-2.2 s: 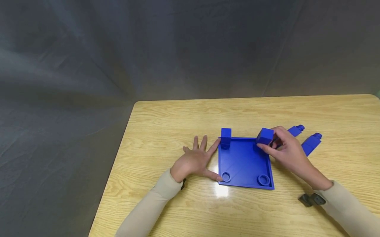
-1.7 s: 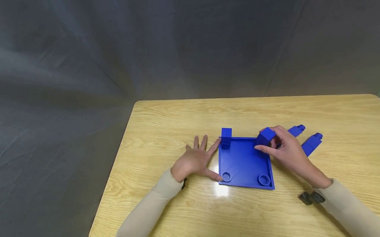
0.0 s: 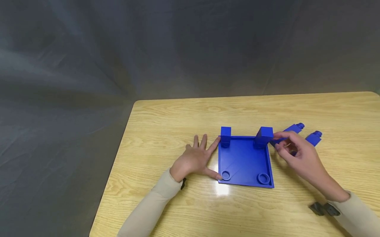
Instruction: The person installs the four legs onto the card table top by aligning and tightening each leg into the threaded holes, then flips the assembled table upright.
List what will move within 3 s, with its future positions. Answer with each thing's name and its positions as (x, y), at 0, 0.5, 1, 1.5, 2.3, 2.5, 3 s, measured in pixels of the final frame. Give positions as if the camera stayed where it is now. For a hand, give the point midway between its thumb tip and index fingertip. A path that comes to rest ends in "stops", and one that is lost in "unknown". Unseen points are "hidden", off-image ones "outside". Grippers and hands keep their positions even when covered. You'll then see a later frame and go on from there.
blue table leg: (312, 140) (312, 140) (312, 140) (307, 148) (307, 152) (309, 154) (304, 156)
right hand: (279, 142) (299, 144) (312, 148) (309, 150) (307, 155) (308, 153) (307, 157)

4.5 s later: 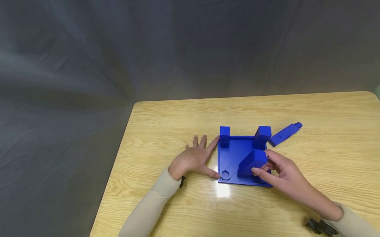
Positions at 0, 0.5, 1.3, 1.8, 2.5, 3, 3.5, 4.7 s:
blue table leg: (252, 163) (238, 167) (228, 171) stops
right hand: (264, 171) (250, 173) (234, 174) stops

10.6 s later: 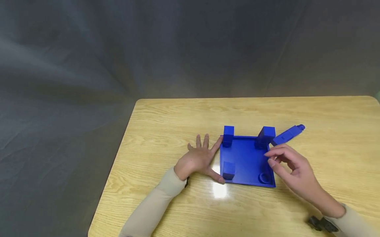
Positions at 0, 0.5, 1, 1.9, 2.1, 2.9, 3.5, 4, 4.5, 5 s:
blue table leg: (288, 135) (288, 135) (287, 135) (291, 139) (295, 139) (289, 143) (285, 156) (277, 167) (275, 172) (275, 173)
right hand: (272, 160) (292, 141) (291, 138) (296, 142) (300, 139) (297, 148) (294, 160) (285, 170) (280, 174) (283, 177)

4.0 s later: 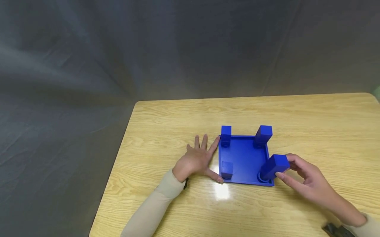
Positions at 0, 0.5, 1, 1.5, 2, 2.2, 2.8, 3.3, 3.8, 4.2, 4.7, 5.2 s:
blue table leg: (274, 167) (271, 173) stops
right hand: (283, 170) (277, 174) (280, 177) (278, 175) (272, 177) (275, 178) (275, 178) (271, 175) stops

